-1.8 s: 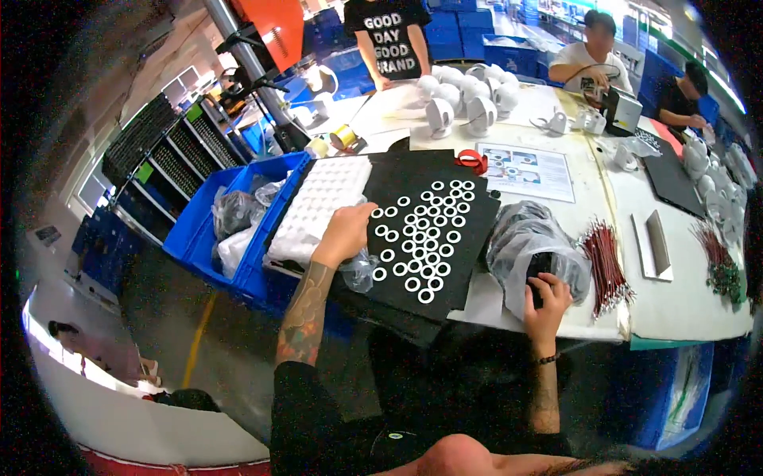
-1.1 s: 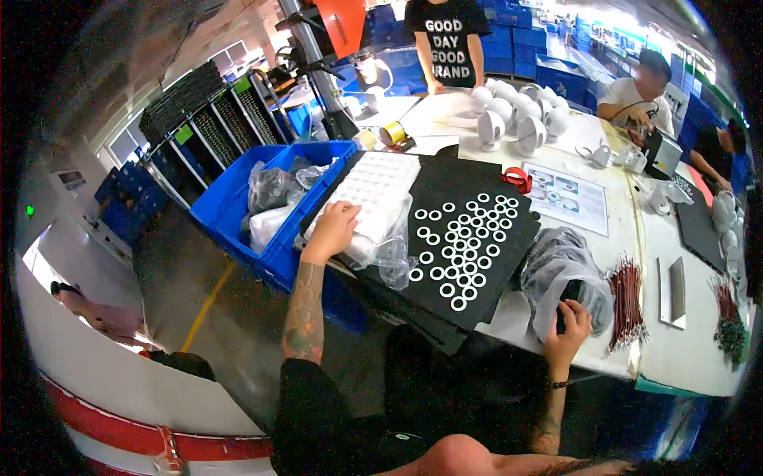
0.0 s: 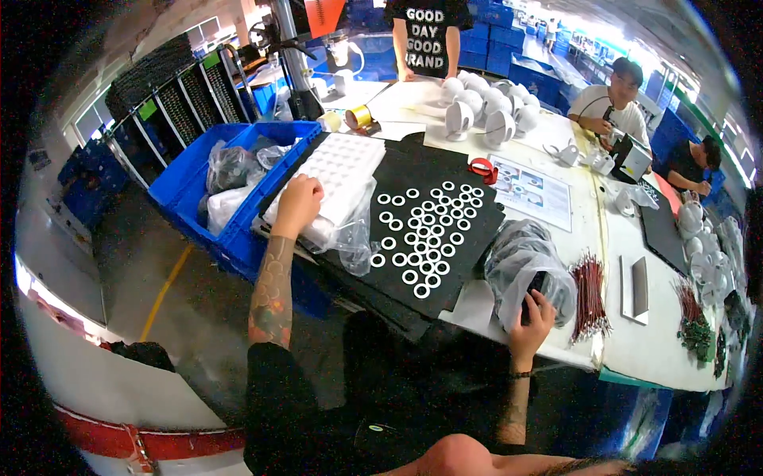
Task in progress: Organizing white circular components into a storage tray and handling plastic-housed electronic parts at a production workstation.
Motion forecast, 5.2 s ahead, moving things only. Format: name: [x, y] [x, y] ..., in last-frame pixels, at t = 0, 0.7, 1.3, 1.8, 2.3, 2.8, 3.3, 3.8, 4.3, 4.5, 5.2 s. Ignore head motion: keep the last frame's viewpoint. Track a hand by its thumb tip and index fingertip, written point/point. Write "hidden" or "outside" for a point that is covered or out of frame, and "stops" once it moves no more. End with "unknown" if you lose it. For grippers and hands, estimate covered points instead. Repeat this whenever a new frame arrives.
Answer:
white plastic ring: hidden [395, 265] [442, 308] [440, 308] [422, 233] [397, 197] [414, 208] stops
small black disc: hidden hidden [446, 308] [442, 307] [423, 232] hidden hidden hidden hidden hidden hidden
left hand: [329, 190]/[328, 192] [390, 257]/[392, 246] [442, 297]/[442, 293] [439, 303]/[440, 294] [427, 224]/[425, 215] [407, 194]/[408, 185] [329, 197]/[331, 193] [322, 189]/[325, 184] [316, 176]/[312, 174] [324, 185]/[322, 183] [440, 298]/[442, 295]
right hand: [526, 302]/[534, 292] [540, 305]/[546, 301] [454, 314]/[458, 304] [454, 311]/[457, 300] [532, 302]/[537, 298] [531, 289]/[537, 282] [534, 298]/[542, 283] [538, 289]/[542, 277] [543, 287]/[549, 279] [550, 296]/[556, 291] [453, 314]/[458, 299]

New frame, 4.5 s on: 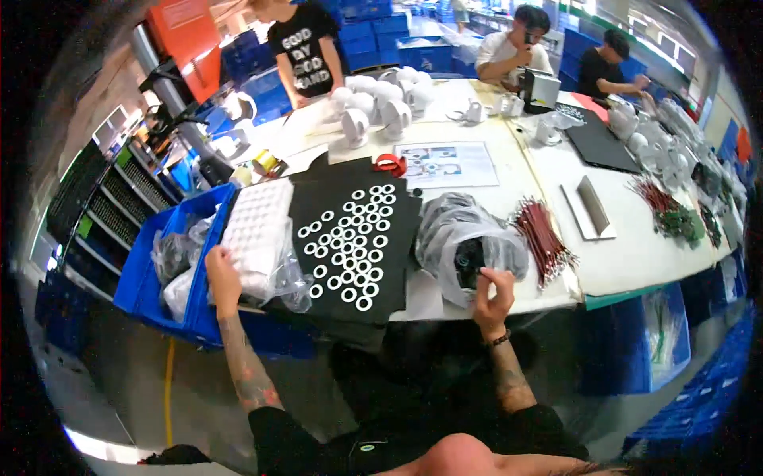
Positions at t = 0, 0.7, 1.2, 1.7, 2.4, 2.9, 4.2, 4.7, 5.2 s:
white plastic ring: hidden [371, 329] [388, 337] [409, 348] [284, 233] [285, 212] [298, 220] stops
small black disc: hidden [375, 324] [385, 336] [404, 350] [280, 235] hidden hidden hidden hidden
left hand: [234, 252]/[233, 251] [370, 322]/[370, 318] [384, 329]/[386, 323] [398, 345]/[402, 337] [285, 222]/[284, 217] [290, 208]/[290, 204] [222, 254]/[219, 252] [205, 253]/[205, 255] [269, 308]/[271, 303]
right hand: [488, 274]/[490, 268] [391, 331]/[388, 316] [400, 335]/[396, 321] [418, 345]/[414, 334] [482, 281]/[487, 273] [479, 288]/[486, 275] [491, 280]/[495, 269] [479, 278]/[482, 271] [489, 283]/[489, 275]

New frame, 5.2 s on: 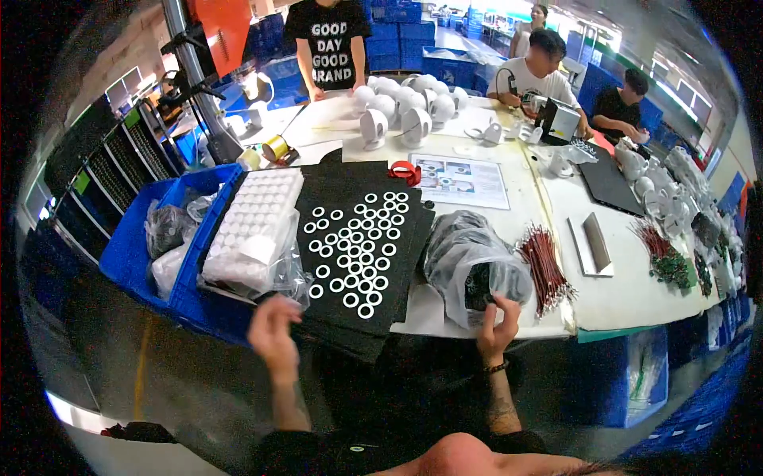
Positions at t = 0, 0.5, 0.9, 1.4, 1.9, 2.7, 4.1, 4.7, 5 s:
white plastic ring: hidden [420, 364] [418, 365] [433, 367] [422, 372] [408, 359] [392, 349] [406, 353] [382, 327]
small black disc: hidden hidden [421, 363] [432, 365] [423, 374] [409, 359] [393, 349] [407, 352] [383, 327]
left hand: [287, 301]/[290, 296] [419, 358]/[420, 353] [415, 362]/[413, 356] [429, 370]/[428, 360] [418, 366]/[420, 355] [407, 351]/[409, 341] [387, 344]/[388, 330] [403, 347]/[401, 335] [374, 320]/[371, 312]
right hand: [501, 302]/[502, 295] [431, 362]/[435, 354] [425, 369]/[432, 353] [444, 366]/[445, 356] [435, 366]/[435, 359] [426, 354]/[424, 346] [494, 309]/[495, 308] [421, 345]/[418, 343] [472, 324]/[472, 319]

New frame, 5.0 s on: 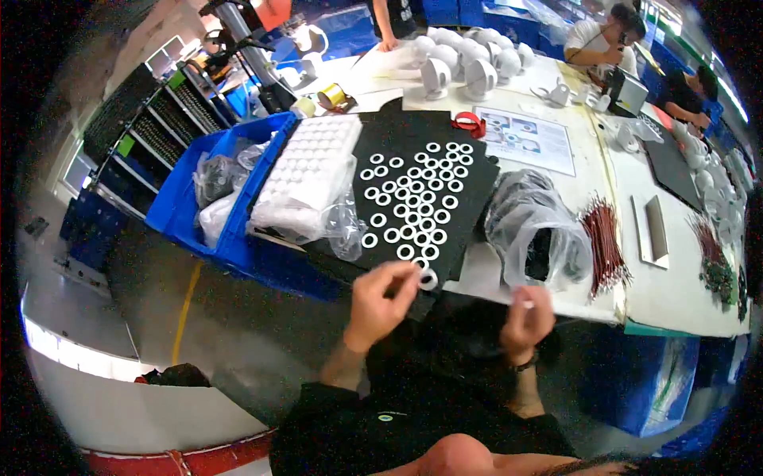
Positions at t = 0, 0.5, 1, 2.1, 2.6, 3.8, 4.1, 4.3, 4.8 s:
white plastic ring: [427, 280] [362, 185] [357, 198] stops
small black disc: hidden hidden hidden hidden hidden [552, 267] [554, 269] [553, 270] [472, 313]
left hand: [419, 271]/[416, 263] [370, 177]/[366, 176] [334, 184]/[334, 176] [324, 190]/[321, 190] [324, 191]/[321, 188] [321, 193]/[324, 192] [326, 194]/[326, 193] [322, 190]/[321, 191] [415, 313]/[414, 312]
right hand: [520, 288]/[521, 283] [550, 261]/[556, 254] [543, 265]/[551, 252] [549, 265]/[553, 256] [556, 269]/[558, 263] [556, 271]/[567, 261] [557, 273]/[567, 264] [555, 274]/[566, 264] [482, 319]/[490, 305]

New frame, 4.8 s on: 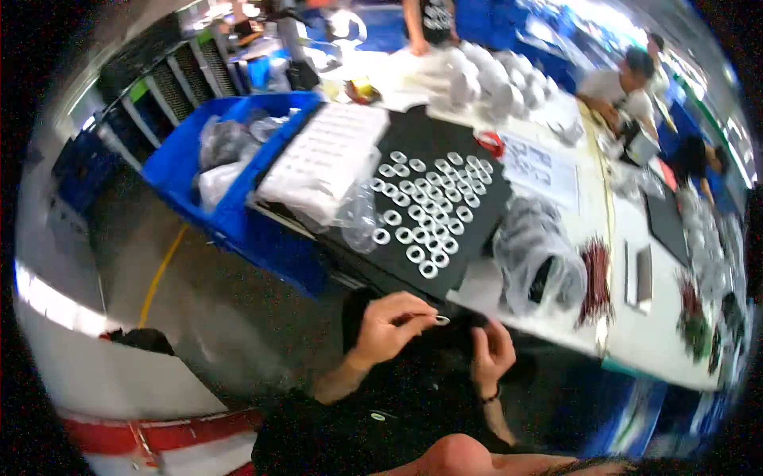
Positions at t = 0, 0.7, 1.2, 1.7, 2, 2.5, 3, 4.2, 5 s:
white plastic ring: [440, 320] [465, 317] [463, 317] [467, 318] [465, 324] [414, 246] stops
small black disc: [479, 321] [467, 318] [460, 322] [463, 323] [462, 327] [404, 248] hidden hidden hidden
left hand: [433, 311]/[433, 310] [462, 316]/[461, 311] [462, 315]/[461, 304] [462, 316]/[465, 309] [462, 315]/[466, 310] [405, 240]/[402, 237] [298, 160]/[296, 154] [307, 155]/[303, 155] [408, 264]/[413, 264]
right hand: [487, 329]/[499, 315] [469, 329]/[477, 307] [472, 327]/[471, 308] [479, 322]/[479, 312] [474, 326]/[471, 323] [555, 275]/[557, 270] [548, 280]/[552, 277] [558, 286]/[558, 284] [565, 316]/[569, 311]

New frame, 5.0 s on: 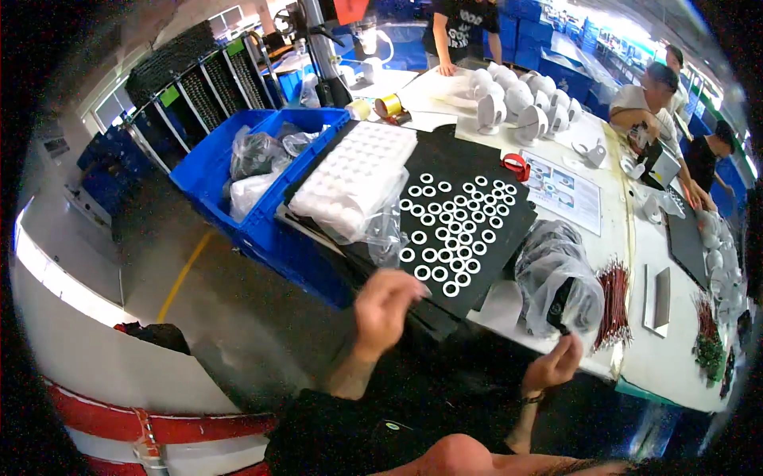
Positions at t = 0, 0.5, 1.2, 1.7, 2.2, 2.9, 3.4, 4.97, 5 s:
white plastic ring: [423, 292] [456, 319] [466, 326] [462, 311] [452, 309] [401, 201] hidden hidden hidden
small black disc: [564, 332] [462, 317] [466, 327] [462, 311] [452, 309] hidden hidden hidden hidden
white trays in plastic wrap: [355, 177] [355, 177] [355, 177] [355, 177] [355, 177] [355, 177] [355, 177] [339, 192] [341, 192]
left hand: [413, 279]/[417, 278] [457, 312]/[453, 305] [465, 318]/[469, 309] [460, 313]/[467, 299] [451, 304]/[456, 293] [408, 204]/[408, 204] [343, 193]/[340, 193] [308, 212]/[297, 204] [307, 215]/[295, 209]
right hand: [569, 334]/[574, 329] [472, 327]/[476, 318] [476, 331]/[479, 321] [478, 314]/[479, 304] [469, 312]/[472, 304] [556, 288]/[563, 283] [555, 297]/[561, 288] [359, 254]/[366, 208] [358, 251]/[364, 211]

